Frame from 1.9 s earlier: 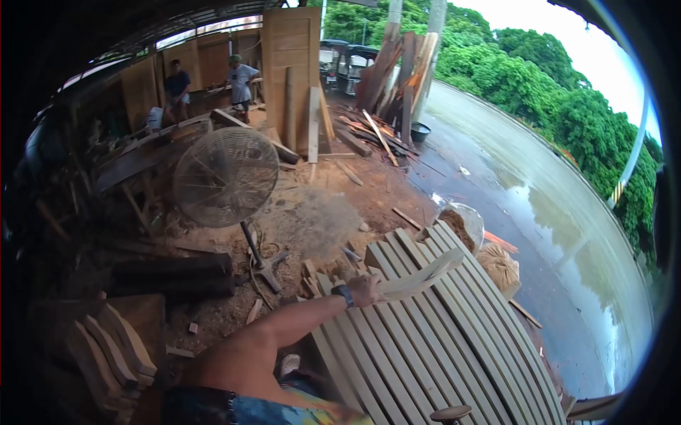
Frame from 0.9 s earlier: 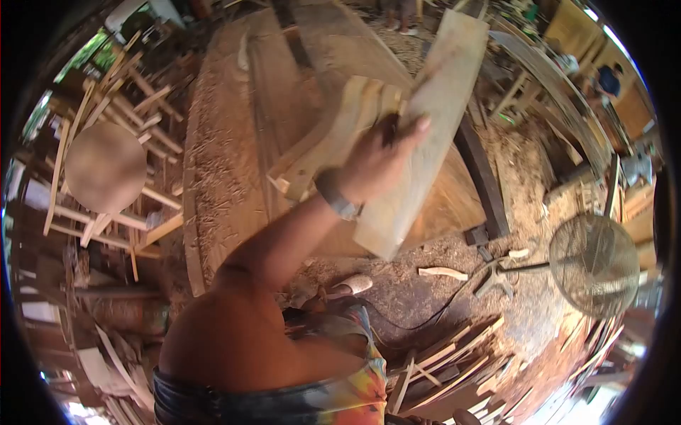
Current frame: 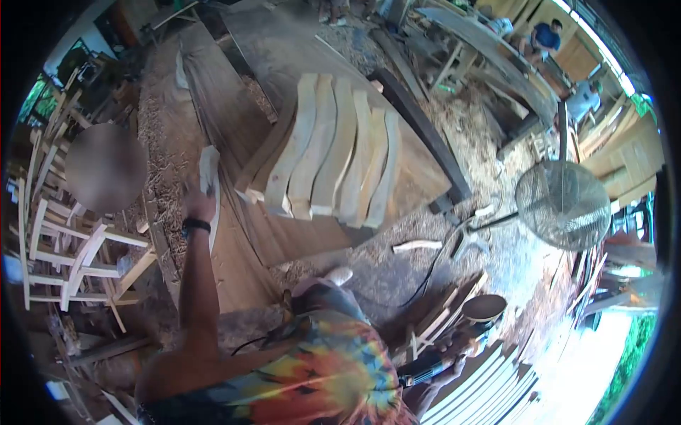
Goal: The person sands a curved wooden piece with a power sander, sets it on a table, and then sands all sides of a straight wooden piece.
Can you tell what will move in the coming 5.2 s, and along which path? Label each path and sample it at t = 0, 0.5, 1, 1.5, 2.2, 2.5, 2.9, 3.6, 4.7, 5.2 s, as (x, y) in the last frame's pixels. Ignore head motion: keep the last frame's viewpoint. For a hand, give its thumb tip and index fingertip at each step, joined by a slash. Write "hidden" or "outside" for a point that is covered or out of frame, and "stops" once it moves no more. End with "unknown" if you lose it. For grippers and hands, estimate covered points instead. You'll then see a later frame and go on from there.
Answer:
curved wooden piece: (210, 191) (209, 209) (209, 209) hidden hidden hidden hidden hidden hidden hidden
curved wooden piece: (386, 170) (386, 170) (380, 158) (506, 243) outside outside outside outside outside outside
orange and black power sander: (460, 344) (457, 384) (457, 397) (416, 418) outside outside outside outside outside outside
left hand: (209, 182)/(192, 174) (387, 176)/(384, 151) (383, 161)/(368, 137) (498, 243)/(505, 233) outside outside outside outside (454, 416)/(474, 422) (459, 409)/(473, 411)
right hand: (463, 358)/(462, 333) (462, 388)/(463, 363) (468, 395)/(472, 373) outside/(428, 409) outside outside outside outside outside outside

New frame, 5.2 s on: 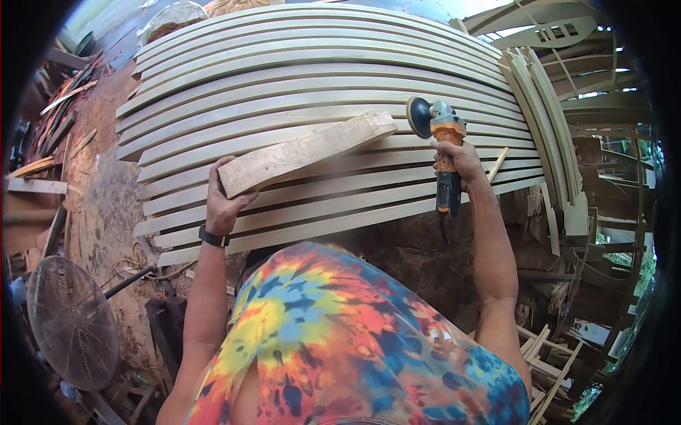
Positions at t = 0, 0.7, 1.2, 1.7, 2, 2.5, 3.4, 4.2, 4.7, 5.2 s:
curved wooden piece: (309, 152) (312, 148) (313, 148) (310, 148) (314, 149) (315, 146) (317, 146) (317, 147) (318, 146) (320, 142)
orange and black power sander: (448, 149) (439, 144) (436, 144) (433, 139) (427, 139) (432, 143) (434, 142) (432, 136) (434, 135) (448, 143)
left hand: (254, 190)/(233, 155) (259, 188)/(242, 154) (257, 186)/(241, 153) (256, 186)/(242, 153) (260, 185)/(245, 151) stops
right hand: (434, 141)/(438, 143) (424, 140)/(430, 140) (421, 145)/(424, 145) (418, 141)/(422, 140) (411, 142)/(418, 139) (417, 143)/(420, 143) (420, 141)/(425, 141) (415, 137)/(421, 135) (418, 135)/(425, 134) (433, 141)/(439, 142)

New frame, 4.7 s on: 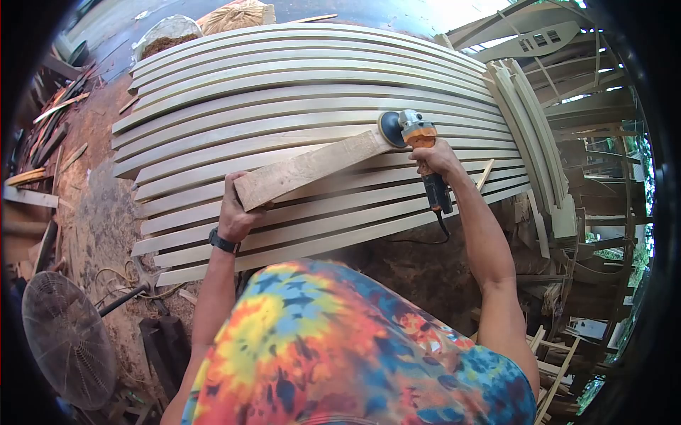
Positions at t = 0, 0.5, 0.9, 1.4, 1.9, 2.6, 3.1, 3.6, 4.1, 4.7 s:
curved wooden piece: (316, 166) (318, 162) (318, 162) (317, 161) (316, 162) (319, 160) (338, 173) (401, 175) (410, 175) (411, 177)
orange and black power sander: (426, 152) (438, 159) (436, 156) (421, 154) (419, 151) (421, 158) (447, 190) (425, 253) (415, 264) (417, 264)
left hand: (264, 209)/(248, 172) (264, 203)/(248, 169) (262, 200)/(248, 164) (263, 202)/(249, 166) (264, 205)/(251, 166) (265, 205)/(251, 165) (315, 228)/(291, 173) (414, 227)/(392, 157) (423, 220)/(405, 161) (425, 224)/(399, 155)
right hand: (411, 153)/(416, 152) (424, 158)/(430, 158) (424, 154)/(428, 154) (406, 154)/(411, 152) (405, 153)/(410, 152) (408, 160)/(413, 159) (441, 178)/(441, 182) (426, 245)/(421, 242) (415, 256)/(410, 253) (416, 255)/(412, 251)

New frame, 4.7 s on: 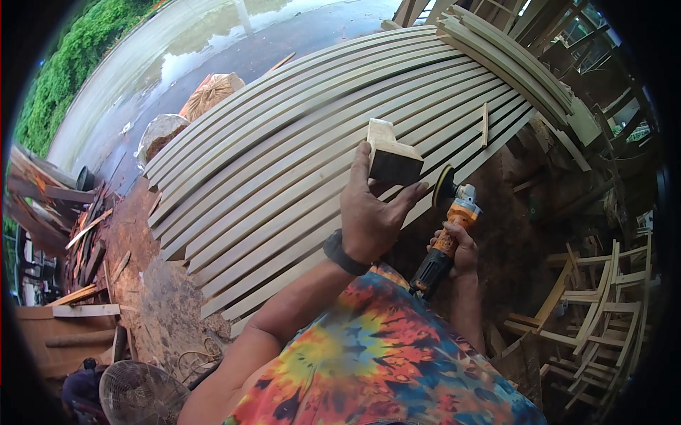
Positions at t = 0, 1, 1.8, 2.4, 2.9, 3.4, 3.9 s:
curved wooden piece: (390, 151) (327, 177) (330, 177) (329, 178) (331, 174) stops
orange and black power sander: (454, 229) (428, 141) (421, 139) (425, 140) (423, 136) (417, 140) (417, 139)
left hand: (423, 183)/(374, 139) (289, 223)/(267, 198) stops
right hand: (449, 221)/(446, 220) (411, 143)/(420, 141) (409, 145)/(414, 144) (413, 145)/(417, 143) (410, 142)/(416, 141) stops

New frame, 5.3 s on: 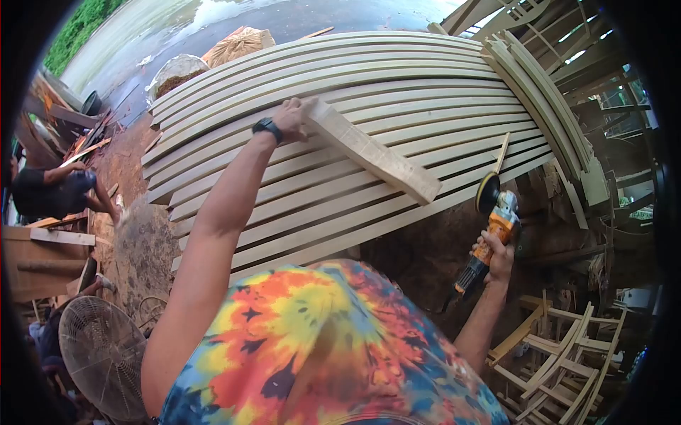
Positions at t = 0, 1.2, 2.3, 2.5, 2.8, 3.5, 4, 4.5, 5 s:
curved wooden piece: (369, 152) (334, 161) stops
orange and black power sander: (495, 236) (444, 147) (442, 147) (438, 148) (437, 149) (435, 143) (432, 144) (433, 143) (433, 138)
left hand: (304, 134)/(316, 94) (259, 170)/(261, 167) (278, 163)/(273, 170) stops
right hand: (486, 228)/(487, 226) (430, 143)/(435, 145) (427, 148)/(433, 148) (423, 149)/(429, 149) (424, 150)/(430, 151) (422, 146)/(427, 145) (420, 146)/(422, 144) (418, 144)/(423, 144) (419, 140)/(423, 138)

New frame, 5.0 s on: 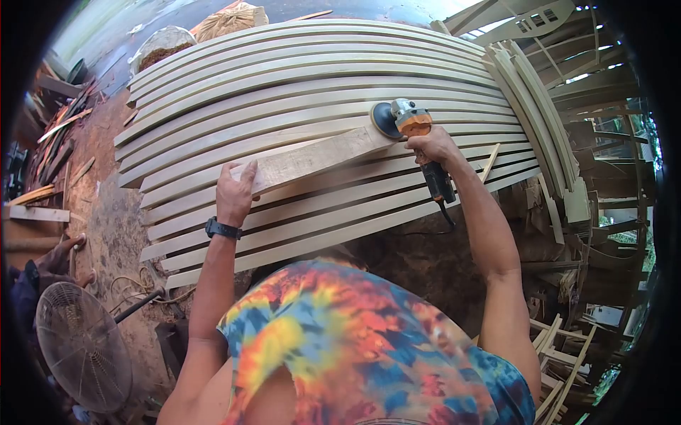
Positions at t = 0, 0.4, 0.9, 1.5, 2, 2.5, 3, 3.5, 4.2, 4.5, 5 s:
curved wooden piece: (315, 157) (316, 157) (314, 157) (316, 157) (316, 157) (315, 159) (383, 170) (411, 171) (414, 169) (413, 171) (344, 184)
orange and black power sander: (421, 142) (422, 143) (422, 153) (424, 152) (427, 143) (448, 153) (468, 201) (467, 213) (467, 210) (467, 209) (451, 179)
left hand: (254, 159)/(244, 163) (254, 160)/(244, 162) (254, 159)/(245, 162) (254, 160)/(245, 163) (252, 160)/(243, 164) (261, 180)/(248, 175) (392, 215)/(357, 166) (437, 218)/(401, 173) (441, 218)/(406, 170) (439, 220)/(405, 170) (309, 220)/(305, 215)
right hand: (407, 142)/(411, 141) (407, 144)/(412, 144) (408, 154)/(415, 153) (410, 153)/(414, 151) (412, 142)/(417, 143) (436, 148)/(438, 149) (460, 191)/(461, 193) (461, 205)/(460, 209) (459, 203)/(460, 203) (458, 202)/(458, 203) (438, 174)/(441, 175)

